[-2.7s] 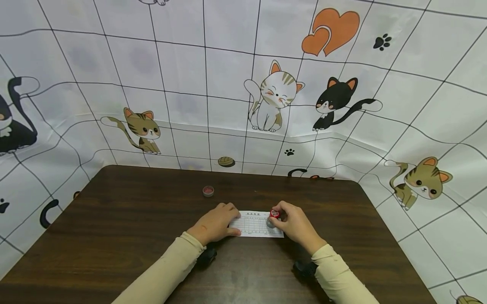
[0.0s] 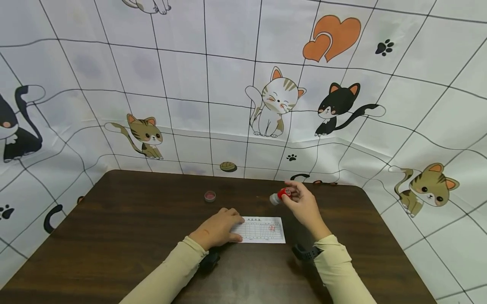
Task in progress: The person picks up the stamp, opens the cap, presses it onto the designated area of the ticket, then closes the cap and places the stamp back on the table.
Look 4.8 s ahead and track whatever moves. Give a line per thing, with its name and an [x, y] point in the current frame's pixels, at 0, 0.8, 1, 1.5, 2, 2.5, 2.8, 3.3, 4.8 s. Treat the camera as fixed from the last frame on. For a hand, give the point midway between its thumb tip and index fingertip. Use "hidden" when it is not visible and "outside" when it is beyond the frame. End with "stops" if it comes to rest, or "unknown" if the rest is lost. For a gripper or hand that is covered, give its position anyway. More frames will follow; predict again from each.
round translucent stamp cap: [210, 196] [210, 196] [210, 196] [210, 196] [210, 196] [210, 195] [210, 195] [211, 197] [233, 185]
left hand: [241, 229] [240, 229] [240, 222] [213, 182] [211, 192] [209, 193] [210, 193] [212, 196] [235, 184]

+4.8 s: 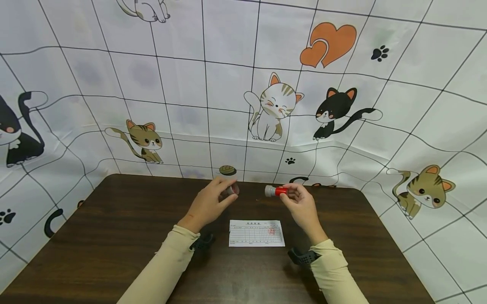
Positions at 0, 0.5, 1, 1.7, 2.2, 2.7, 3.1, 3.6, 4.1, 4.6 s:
red and gray stamp: [276, 191] [266, 194] [259, 196] [257, 200] [257, 200] [256, 201] [261, 204] [279, 205] [286, 205] [288, 204]
round translucent stamp cap: [233, 189] [237, 196] [244, 197] [246, 199] [247, 200] [247, 201] [252, 204] [270, 205] [277, 206] [281, 205]
left hand: [235, 187] [237, 197] [244, 200] [246, 200] [247, 201] [246, 202] [245, 203] [241, 229] [239, 233] [239, 233]
right hand: [279, 191] [269, 193] [261, 197] [258, 199] [258, 200] [257, 202] [263, 203] [279, 203] [286, 204] [290, 202]

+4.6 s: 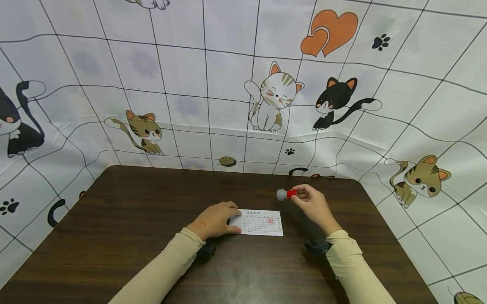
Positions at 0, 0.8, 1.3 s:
round translucent stamp cap: [280, 195] [292, 196] [289, 199]

